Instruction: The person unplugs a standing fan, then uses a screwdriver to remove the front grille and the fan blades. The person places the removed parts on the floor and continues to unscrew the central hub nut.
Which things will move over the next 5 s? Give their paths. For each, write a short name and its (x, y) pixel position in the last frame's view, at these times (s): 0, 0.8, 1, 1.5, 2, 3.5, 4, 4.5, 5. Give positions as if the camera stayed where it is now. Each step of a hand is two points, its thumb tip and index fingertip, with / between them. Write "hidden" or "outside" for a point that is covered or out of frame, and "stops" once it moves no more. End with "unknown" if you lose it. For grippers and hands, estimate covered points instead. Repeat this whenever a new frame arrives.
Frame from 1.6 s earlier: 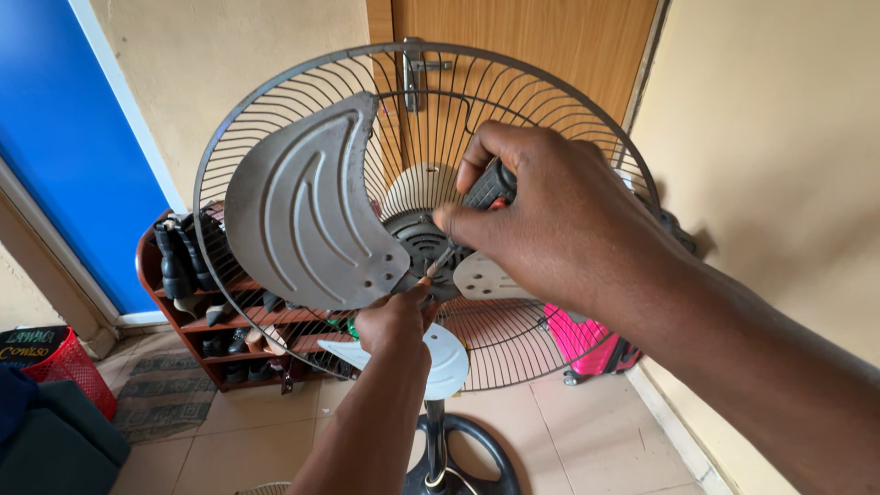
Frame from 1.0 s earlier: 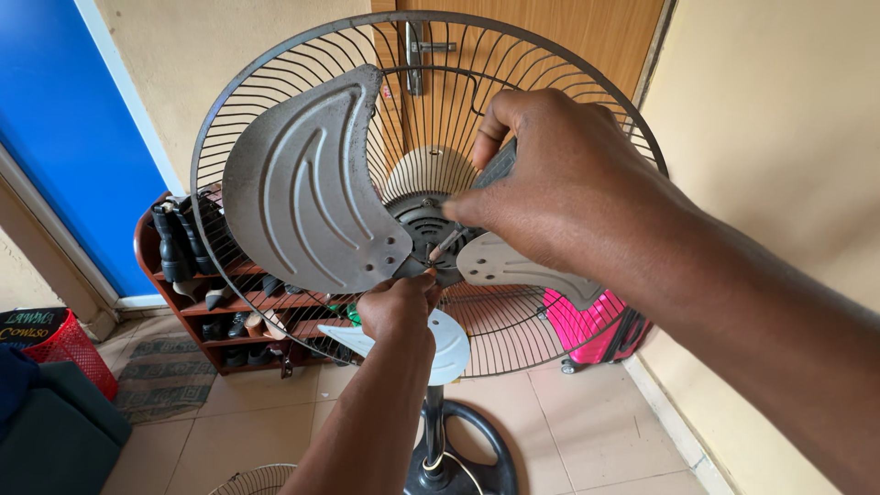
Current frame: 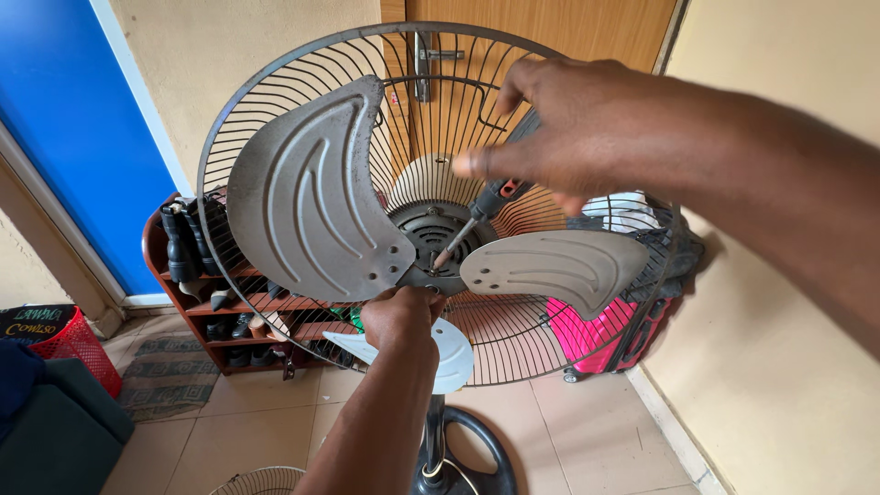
black and red screwdriver: (492, 197) (479, 184) (477, 180) (481, 194) (502, 216) (491, 199) (485, 193) (474, 179) (465, 170)
left hand: (428, 294)/(426, 291) (430, 295)/(422, 291) (433, 297)/(426, 294) (429, 295)/(424, 291) (419, 264)/(407, 283) (424, 268)/(415, 247) (426, 273)/(430, 278) (426, 274)/(431, 271) (426, 274)/(430, 265)
right hand: (480, 168)/(522, 126) (488, 166)/(493, 140) (471, 145)/(476, 121) (484, 177)/(489, 155) (492, 174)/(517, 170) (496, 175)/(515, 152) (492, 167)/(514, 142) (467, 143)/(479, 114) (456, 149)/(447, 120)

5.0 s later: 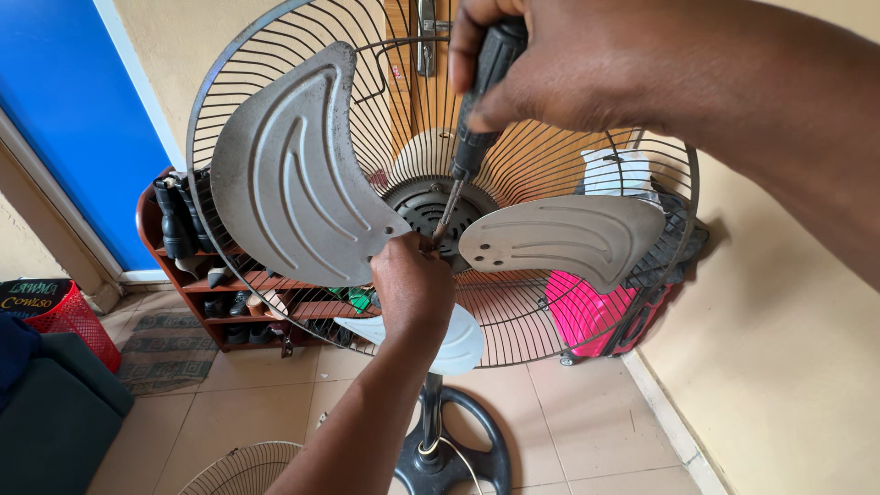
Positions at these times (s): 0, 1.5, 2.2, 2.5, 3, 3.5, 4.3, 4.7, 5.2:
black and red screwdriver: (472, 143) (485, 153) (486, 164) (475, 152) (472, 150) (468, 153) (478, 164) (487, 165) (514, 157)
right hand: (462, 120)/(453, 88) (489, 131)/(496, 89) (474, 97)/(516, 122) (481, 108)/(509, 70) (471, 110)/(475, 77) (477, 120)/(495, 81) (504, 161)/(488, 121) (501, 160)/(504, 109) (540, 154)/(533, 98)

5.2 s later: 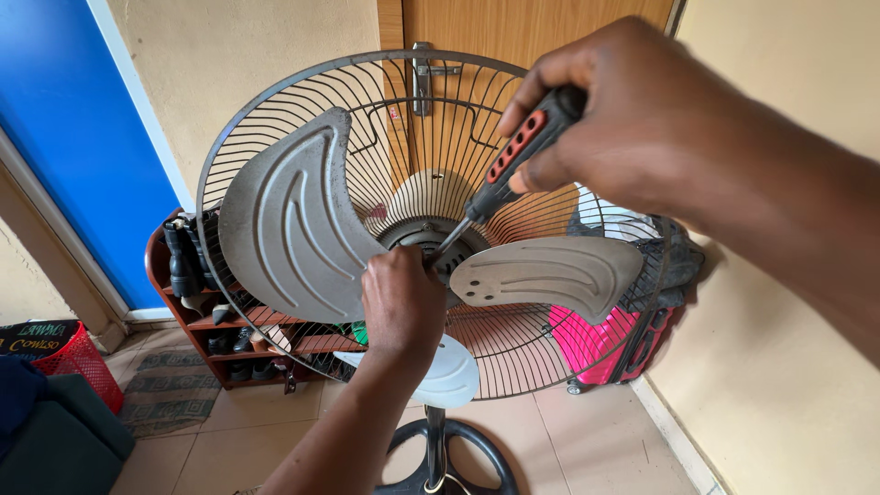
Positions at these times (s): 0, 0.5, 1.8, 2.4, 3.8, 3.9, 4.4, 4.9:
black and red screwdriver: (495, 193) (560, 292) outside outside outside outside outside (187, 461)
small metal screw: hidden (376, 307) hidden hidden outside hidden hidden hidden
left hand: (418, 271)/(423, 278) (383, 309)/(386, 303) outside outside outside outside outside (132, 486)/(143, 479)
right hand: (518, 190)/(510, 140) (628, 315)/(605, 246) outside outside outside outside outside (153, 493)/(168, 479)

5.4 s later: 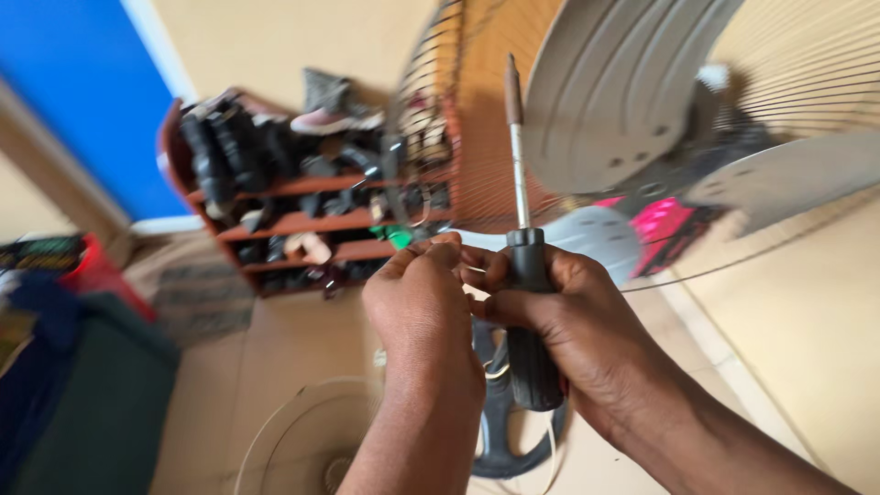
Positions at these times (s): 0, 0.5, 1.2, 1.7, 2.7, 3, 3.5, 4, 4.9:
black and red screwdriver: (527, 258) (744, 179) (721, 198) (731, 90) (775, 137) (774, 128) (763, 107) (858, 72) (630, 197)
grey three-blade fan propeller: (653, 186) (662, 191) (639, 195) (645, 198) (634, 205) (632, 204) (626, 202) (620, 201) (461, 333)
left hand: (449, 246)/(461, 243) (567, 146)/(530, 105) (537, 146)/(519, 89) (557, 158)/(584, 108) (455, 88)/(431, 91) (446, 99)/(430, 103) (434, 101)/(435, 103) (405, 139)/(406, 135) (238, 250)/(245, 244)
right hand: (486, 295)/(491, 281) (679, 212)/(678, 175) (673, 229)/(689, 168) (718, 141)/(738, 96) (754, 171)/(791, 144) (761, 157)/(794, 128) (743, 143)/(770, 114) (824, 129)/(872, 83) (611, 246)/(634, 201)

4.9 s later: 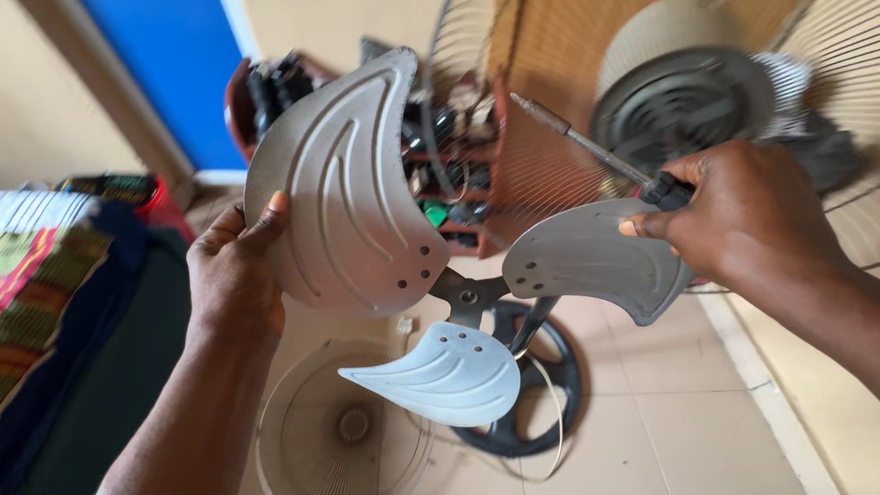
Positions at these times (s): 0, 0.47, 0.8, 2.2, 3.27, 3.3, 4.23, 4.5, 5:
black and red screwdriver: (653, 186) (486, 259) (436, 276) (424, 401) (404, 409) (403, 409) (331, 406) (329, 391) (457, 292)
grey three-blade fan propeller: (467, 296) (320, 399) (286, 430) (322, 426) (356, 409) (355, 408) (315, 426) stops
left hand: (276, 200)/(282, 196) (163, 317)/(169, 326) (147, 386)/(150, 395) outside (339, 462)/(332, 466) (340, 460)/(332, 464) (257, 429)/(254, 430) (229, 406)/(231, 399) (334, 253)/(350, 237)
right hand: (627, 232)/(658, 191) (479, 300)/(501, 277) (434, 317)/(445, 289) (410, 413)/(417, 408) (392, 418)/(393, 417) (391, 419)/(392, 418) (308, 419)/(314, 426) (298, 403)/(308, 409) (414, 296)/(409, 301)

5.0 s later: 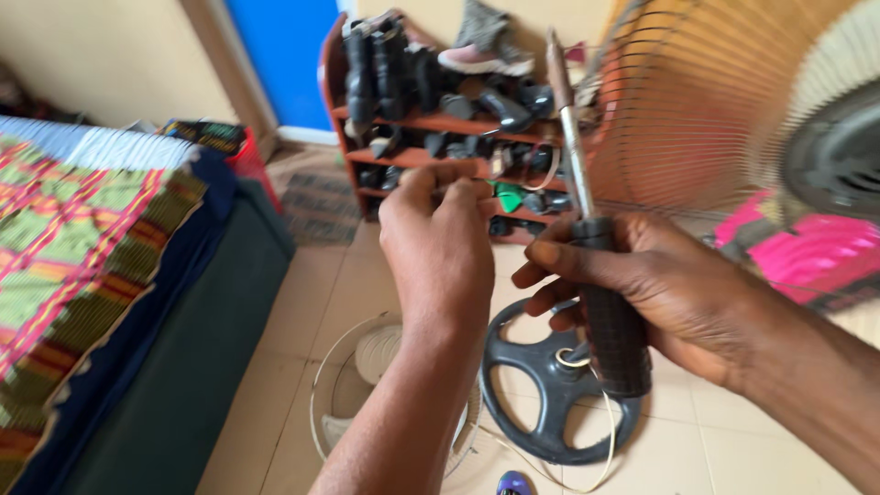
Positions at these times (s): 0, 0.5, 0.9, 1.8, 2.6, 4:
black and red screwdriver: (595, 247) (822, 293) outside outside (867, 197) outside
left hand: (459, 182)/(472, 170) (654, 139)/(678, 136) (782, 103)/(793, 110) (820, 78)/(842, 95) (754, 29)/(763, 52) outside
right hand: (544, 245)/(528, 252) (762, 261)/(730, 290) outside/(855, 281) (868, 244)/(853, 226) outside/(812, 210) outside/(847, 263)

